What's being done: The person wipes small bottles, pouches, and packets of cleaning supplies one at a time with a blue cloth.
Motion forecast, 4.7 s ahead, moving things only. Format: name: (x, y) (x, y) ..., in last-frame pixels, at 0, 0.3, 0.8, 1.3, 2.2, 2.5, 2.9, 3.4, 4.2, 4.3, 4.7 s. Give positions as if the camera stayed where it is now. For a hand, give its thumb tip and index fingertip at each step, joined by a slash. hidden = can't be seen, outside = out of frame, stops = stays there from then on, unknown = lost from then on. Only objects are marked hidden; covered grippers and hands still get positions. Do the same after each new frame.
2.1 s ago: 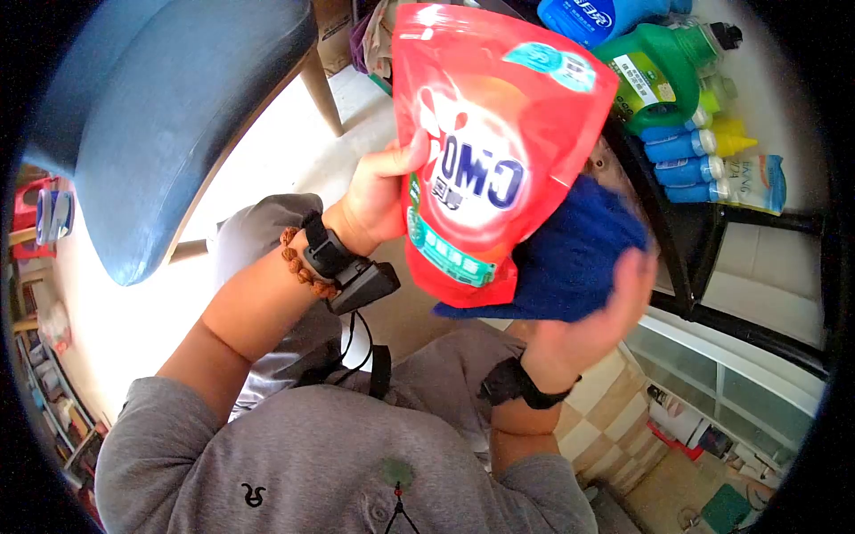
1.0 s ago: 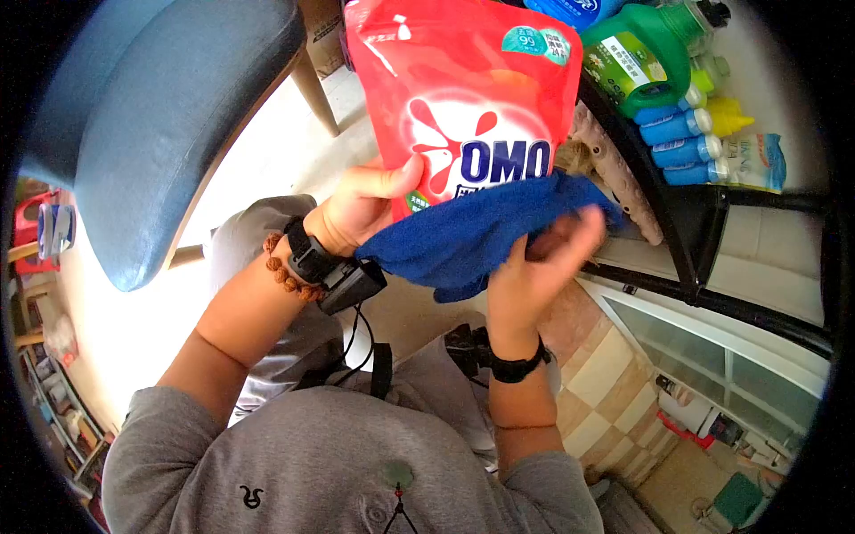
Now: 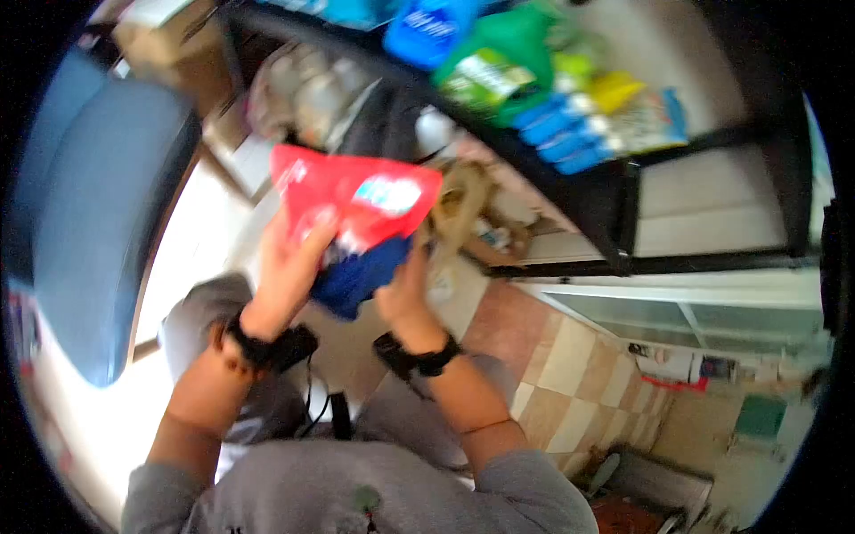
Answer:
red OMO detergent pouch: (354, 207) (341, 223) (289, 315) (311, 290) (350, 267) (341, 187) (322, 210) (317, 221) (283, 160) (291, 158) (318, 182)
blue cloth: (358, 274) (363, 290) (319, 278) (337, 277) (407, 269) (327, 234) (335, 254) (388, 236) (351, 276) (359, 286) (416, 264)
left hand: (331, 214)/(331, 192) (285, 198)/(309, 193) (313, 284)/(324, 226) (331, 237)/(310, 188) (364, 277)/(367, 230) (328, 246)/(353, 219) (288, 195)/(342, 199) (257, 184)/(312, 170) (205, 154)/(246, 122) (217, 158)/(263, 125) (282, 205)/(330, 187)
right hand: (377, 253)/(402, 208) (397, 265)/(405, 236) (313, 340)/(294, 261) (318, 313)/(344, 242) (418, 245)/(423, 216) (311, 281)/(324, 214) (307, 300)/(320, 245) (392, 220)/(377, 216) (378, 231)/(381, 208) (385, 224)/(394, 197) (328, 280)/(354, 204)

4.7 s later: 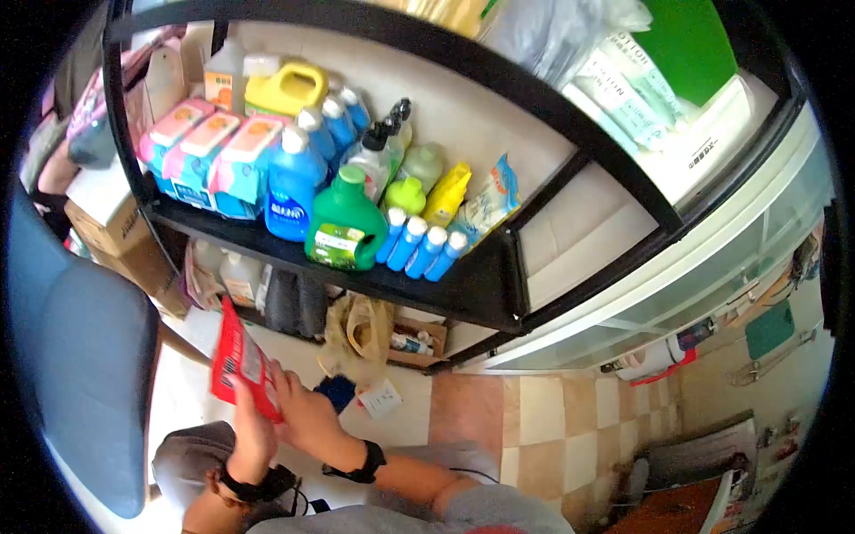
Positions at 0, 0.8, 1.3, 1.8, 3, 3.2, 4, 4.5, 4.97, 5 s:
red OMO detergent pouch: (243, 363) (361, 398) (397, 425) (543, 242) (515, 218) stops
blue cloth: (334, 392) hidden hidden (307, 450) (280, 443) (282, 441) (299, 443) (253, 451) (236, 497) (225, 481)
left hand: (230, 376)/(257, 355) (367, 464)/(376, 405) (371, 460)/(370, 425) (335, 470)/(323, 462) (276, 463)/(268, 455) (274, 468)/(264, 462) (291, 466)/(282, 462) (263, 470)/(251, 468) (213, 519)/(201, 486) (199, 503)/(189, 465)
right hand: (278, 417)/(277, 362) (380, 465)/(385, 413) (421, 421)/(419, 409) (559, 228)/(558, 226) (385, 395)/(383, 402) (378, 407)/(375, 415) (381, 402)/(378, 403) (715, 486)/(732, 471) (283, 484)/(264, 461) (280, 477)/(266, 457)

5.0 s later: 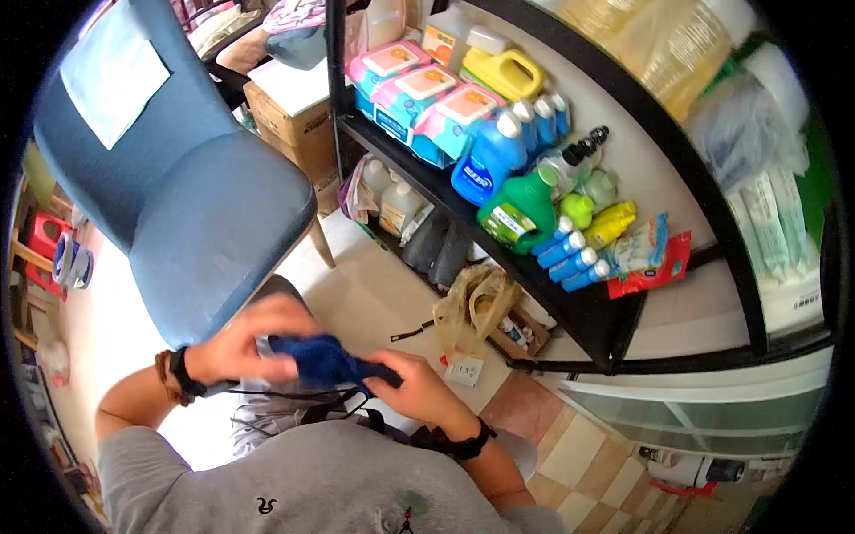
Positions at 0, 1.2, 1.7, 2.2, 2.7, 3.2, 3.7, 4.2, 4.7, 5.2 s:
blue cloth: (327, 363) (247, 220) hidden hidden hidden hidden hidden hidden hidden hidden
green tote bag: (814, 200) (814, 200) (799, 151) hidden hidden hidden hidden hidden hidden hidden
left hand: (301, 369)/(311, 338) (219, 292)/(292, 193) unknown
right hand: (369, 381)/(369, 360) (242, 245)/(277, 203) unknown

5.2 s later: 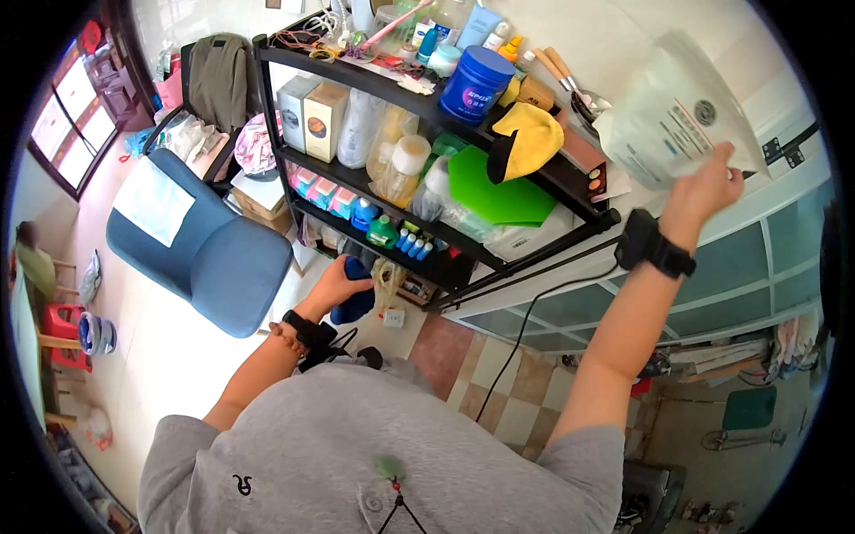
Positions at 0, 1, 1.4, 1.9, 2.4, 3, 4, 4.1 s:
blue cloth: (353, 294) (310, 267) (314, 261) (371, 269) (372, 254) (351, 260) (375, 285) (384, 273)
large white pouch: (675, 123) (377, 281) (404, 255) (413, 248) (405, 249) (404, 230) (465, 320) (454, 338)
left hand: (370, 278)/(359, 266) (332, 252)/(336, 242) (294, 245)/(304, 238) (397, 294)/(401, 251) (383, 293)/(395, 247) (347, 311)/(377, 289) (432, 300)/(469, 265) (441, 297)/(478, 260)
right hand: (726, 136)/(726, 150) (411, 307)/(423, 263) (447, 280)/(419, 269) (425, 297)/(401, 285) (402, 297)/(394, 286) (413, 274)/(385, 260) (482, 322)/(473, 313) (475, 332)/(465, 323)

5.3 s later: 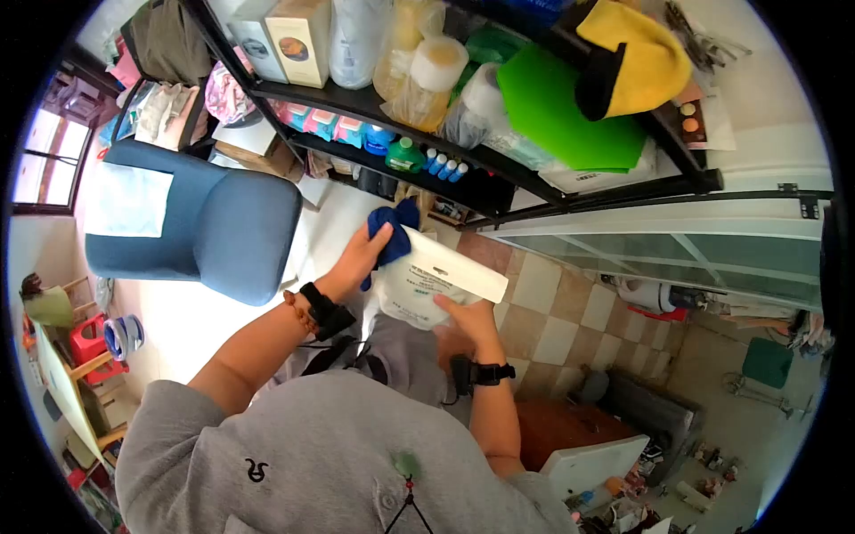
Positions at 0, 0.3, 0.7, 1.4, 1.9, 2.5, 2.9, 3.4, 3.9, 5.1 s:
red OMO detergent pouch: hidden (486, 168) (486, 168) (486, 168) (486, 168) (490, 167) (503, 147) (481, 175) stops
blue cloth: (391, 232) (371, 216) (385, 214) (381, 232) (391, 247) (390, 255) (379, 258) (375, 252) (367, 245) hidden
large white pouch: (430, 280) (489, 232) (504, 195) (504, 175) (508, 177) (498, 189) stops
left hand: (388, 225)/(398, 222) (366, 197)/(372, 197) (380, 204)/(385, 205) (375, 224)/(381, 221) (387, 238)/(394, 235) (387, 244)/(393, 239) (375, 249)/(381, 246) (368, 242)/(375, 236) (359, 234)/(367, 230) unknown
right hand: (438, 296)/(446, 278) (478, 252)/(490, 249) (503, 200)/(509, 204) (505, 177)/(513, 175) (501, 179)/(518, 181) (472, 173)/(486, 170) (478, 155)/(479, 154) (451, 352)/(437, 327) (485, 399)/(499, 357) unknown

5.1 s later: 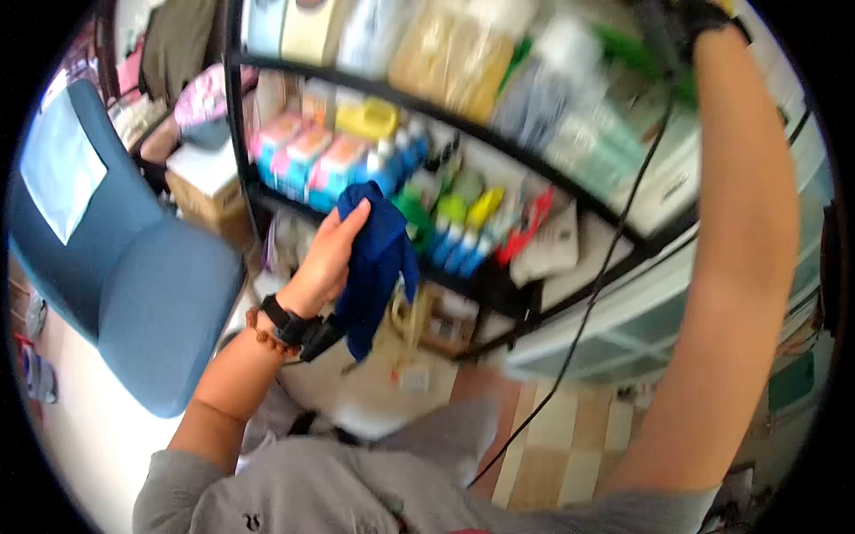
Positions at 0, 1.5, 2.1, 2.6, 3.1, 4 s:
blue cloth: hidden (405, 321) (395, 354) (394, 389) (409, 362) (402, 366)
blue plastic jar: hidden (487, 315) (420, 366) (418, 346) (474, 314) (508, 267)

